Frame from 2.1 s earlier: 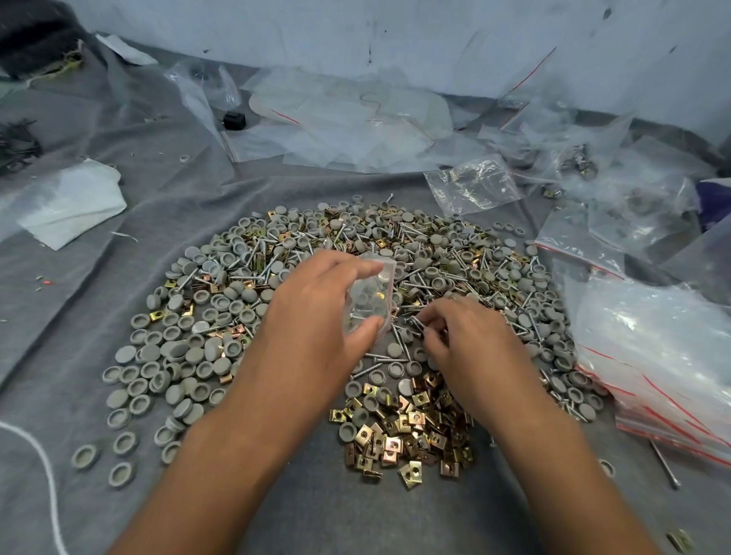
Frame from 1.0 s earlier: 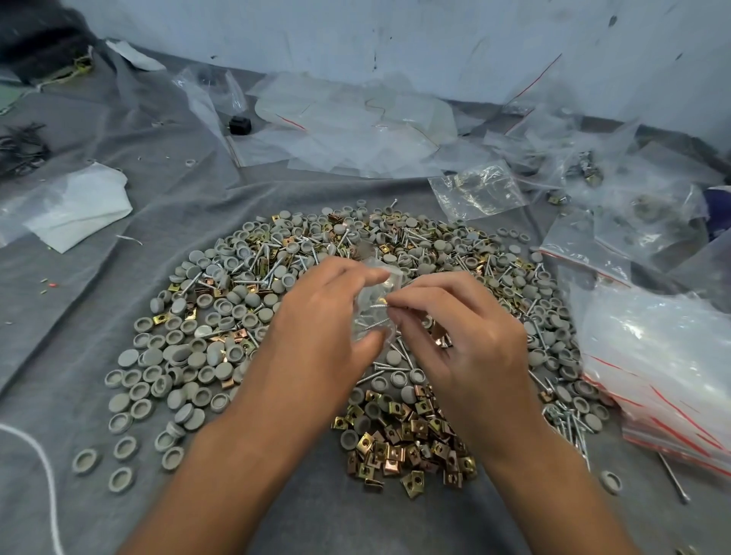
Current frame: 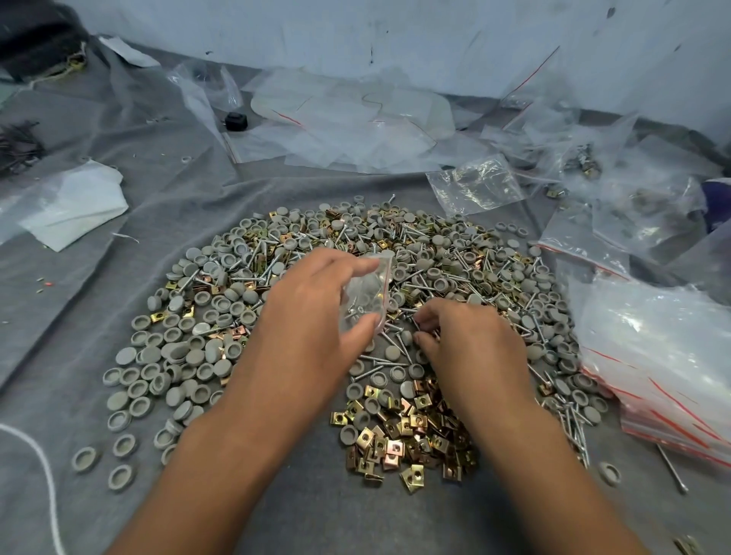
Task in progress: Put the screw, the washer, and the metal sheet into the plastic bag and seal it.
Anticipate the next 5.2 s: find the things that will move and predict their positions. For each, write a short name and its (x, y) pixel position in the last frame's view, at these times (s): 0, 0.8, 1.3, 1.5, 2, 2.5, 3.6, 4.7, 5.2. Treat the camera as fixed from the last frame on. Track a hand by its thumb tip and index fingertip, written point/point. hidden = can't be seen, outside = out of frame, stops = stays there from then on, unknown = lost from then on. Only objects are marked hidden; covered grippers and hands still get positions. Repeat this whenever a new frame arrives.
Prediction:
small clear zip bag: (367, 293) (363, 290) (362, 289) (368, 291) (362, 296) (367, 282) (254, 295) (310, 301) (305, 305)
silver screw: hidden (392, 321) (400, 310) (430, 257) (369, 287) hidden hidden hidden hidden
grey cap washers: hidden hidden hidden hidden hidden hidden (256, 440) (325, 263) (301, 316)
left hand: (390, 316)/(388, 252) (381, 318)/(381, 254) (385, 316)/(384, 251) (393, 318)/(392, 255) (386, 315)/(389, 260) (385, 301)/(374, 234) (266, 321)/(268, 261) (331, 327)/(329, 258) (328, 322)/(329, 263)
right hand: (411, 327)/(415, 312) (397, 318)/(400, 323) (404, 283)/(414, 287) (417, 252)/(429, 253) (372, 280)/(376, 265) (416, 311)/(410, 308) (246, 468)/(237, 439) (318, 265)/(322, 254) (324, 284)/(310, 261)

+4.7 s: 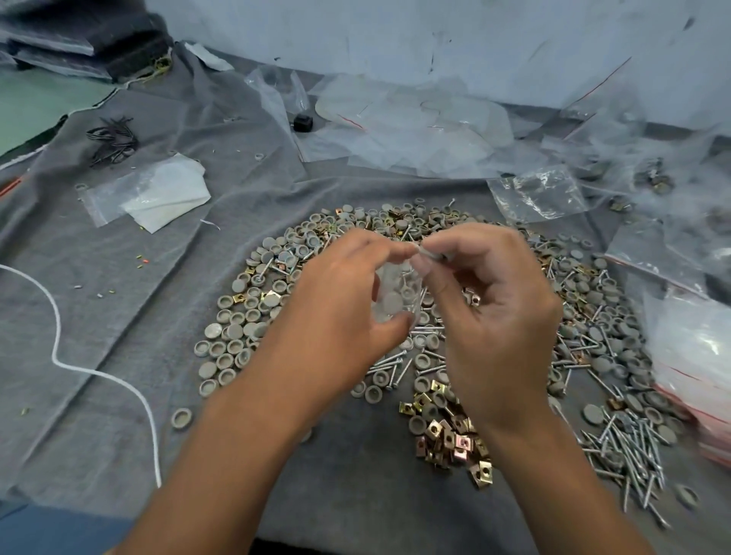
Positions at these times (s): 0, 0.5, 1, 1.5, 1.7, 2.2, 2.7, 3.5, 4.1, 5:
small clear zip bag: (396, 291) (393, 294) (376, 270) (372, 269) (371, 268) (371, 268) (381, 275) (399, 286) (489, 303) (502, 300)
grey cap washers: (428, 254) (388, 304) hidden hidden hidden hidden hidden hidden hidden hidden
grey cap washers: hidden hidden (364, 395) (364, 395) (362, 395) (338, 405) (434, 269) (405, 284) hidden hidden
left hand: (415, 317)/(417, 252) (416, 312)/(418, 256) (398, 296)/(392, 229) (400, 295)/(390, 222) (399, 293)/(389, 222) (396, 293)/(388, 221) (403, 300)/(400, 233) (422, 310)/(421, 250) (459, 271)/(432, 212) (516, 282)/(485, 225)
right hand: (419, 255)/(428, 245) (420, 274)/(410, 252) (392, 345)/(396, 335) (357, 400)/(359, 384) (354, 404)/(350, 373) (335, 407)/(324, 392) (436, 281)/(419, 264) (429, 275)/(421, 247) (546, 240)/(559, 215) (536, 278)/(556, 232)

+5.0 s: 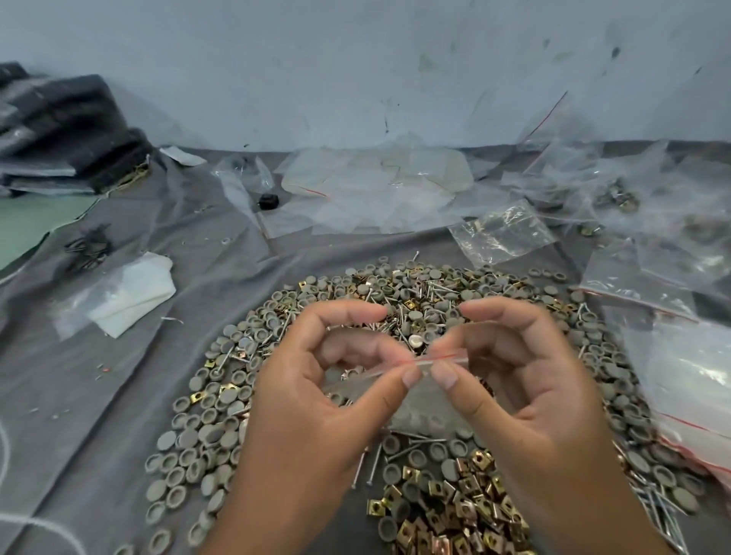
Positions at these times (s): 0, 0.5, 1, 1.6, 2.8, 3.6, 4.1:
small clear zip bag: (413, 398) (403, 391) (418, 387) (420, 395) (417, 390) (641, 194) hidden
left hand: (429, 373)/(389, 313) (406, 374)/(369, 321) (395, 365)/(356, 330) (411, 367)/(370, 334) (388, 371)/(401, 325) (330, 309)/(343, 281) (334, 327)/(347, 289)
right hand: (441, 371)/(460, 312) (442, 367)/(466, 315) (432, 380)/(444, 324) (425, 371)/(449, 316) (457, 351)/(452, 353) (653, 170)/(660, 160) outside

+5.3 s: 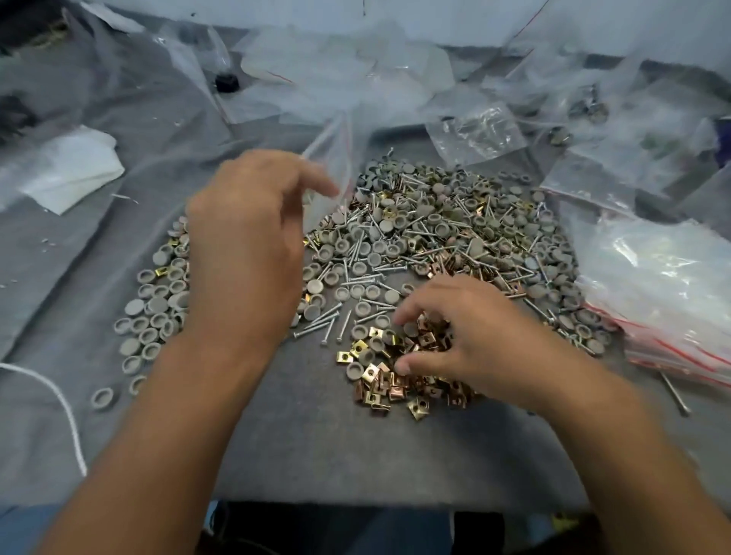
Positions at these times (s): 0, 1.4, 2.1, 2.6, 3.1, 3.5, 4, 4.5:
small clear zip bag: (331, 169) (401, 219) (388, 219) (374, 217) (377, 219) (395, 219) (383, 215) (390, 215)
brass sheet metal clip: hidden (393, 262) (398, 239) hidden hidden hidden hidden hidden
brass sheet metal clip: hidden hidden hidden (394, 373) (410, 316) (423, 237) (387, 234) hidden
left hand: (296, 182)/(325, 181) (403, 278)/(406, 212) (405, 261)/(398, 186) (390, 261)/(381, 188) (389, 267)/(385, 196) (412, 274)/(411, 209) (393, 250)/(390, 209) (401, 263)/(393, 201)
right hand: (391, 367)/(393, 331) (399, 260)/(401, 236) (432, 225)/(422, 210) (377, 388)/(365, 352) (404, 322)/(398, 310) (415, 246)/(427, 233) (432, 217)/(437, 211) (413, 241)/(421, 225)

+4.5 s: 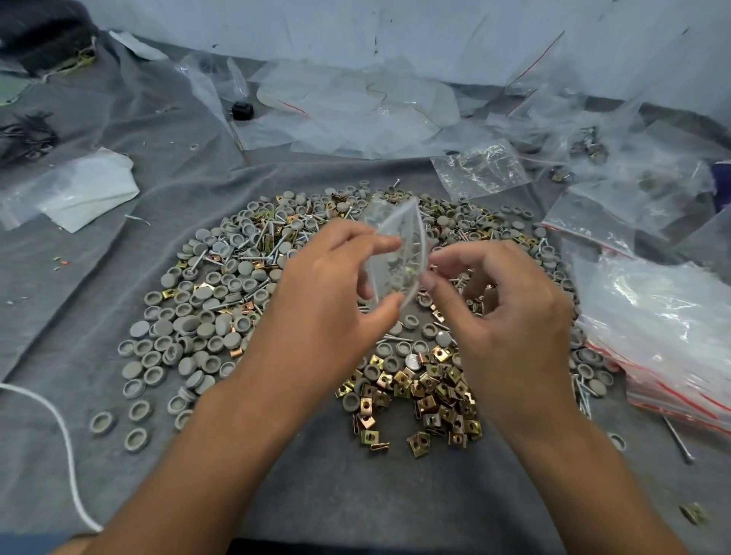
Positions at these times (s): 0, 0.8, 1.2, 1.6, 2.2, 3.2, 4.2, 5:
small clear zip bag: (396, 252) (390, 260) (387, 270) (387, 269) (385, 269) (391, 283) (386, 277) (390, 273)
brass sheet metal clip: hidden hidden hidden (370, 413) (361, 408) (408, 277) hidden hidden
brass sheet metal clip: hidden hidden hidden hidden hidden hidden (355, 403) (400, 285)
left hand: (405, 299)/(400, 238) (386, 274)/(392, 238) (388, 295)/(388, 236) (389, 293)/(386, 235) (385, 293)/(384, 234) (412, 305)/(404, 240) (386, 298)/(384, 234) (404, 302)/(398, 236)
right hand: (419, 279)/(426, 265) (366, 406)/(363, 385) (372, 399)/(370, 382) (374, 414)/(354, 397) (353, 406)/(346, 392) (414, 269)/(419, 264) (341, 396)/(349, 386) (402, 293)/(404, 276)

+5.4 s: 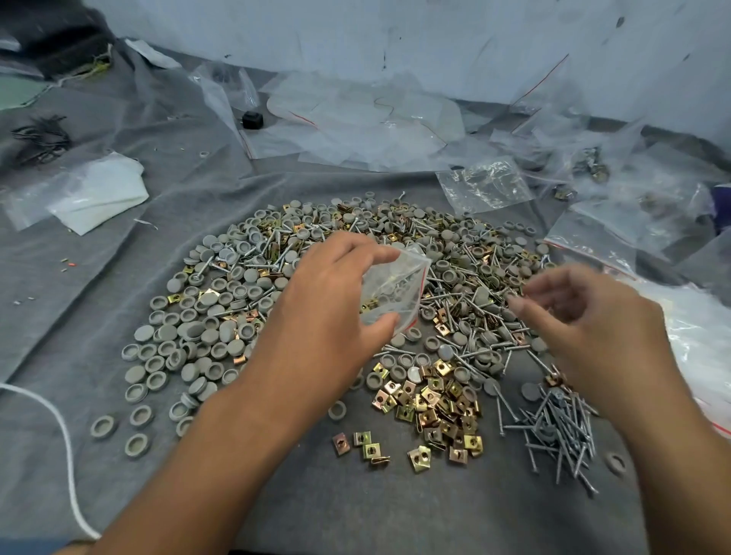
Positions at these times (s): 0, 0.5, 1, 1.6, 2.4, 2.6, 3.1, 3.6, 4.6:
small clear zip bag: (395, 291) (402, 294) (407, 295) stops
grey cap washer: (531, 391) (545, 370) (550, 349) hidden hidden (534, 284) hidden hidden hidden
silver screw: hidden hidden hidden (546, 363) (500, 353) (481, 285) hidden hidden hidden
left hand: (401, 317)/(398, 246) (410, 323)/(410, 251) (411, 325)/(413, 254) (414, 327)/(415, 257) (413, 325)/(412, 256) (418, 328)/(417, 259) (426, 326)/(422, 262) (419, 326)/(417, 254) (422, 326)/(419, 255)
right hand: (502, 303)/(522, 295) (529, 370)/(528, 365) (533, 344)/(538, 346) (542, 346)/(535, 351) (482, 357)/(494, 362) (490, 283)/(490, 287) (410, 305)/(426, 244) (472, 388)/(473, 375) (478, 403)/(467, 375)

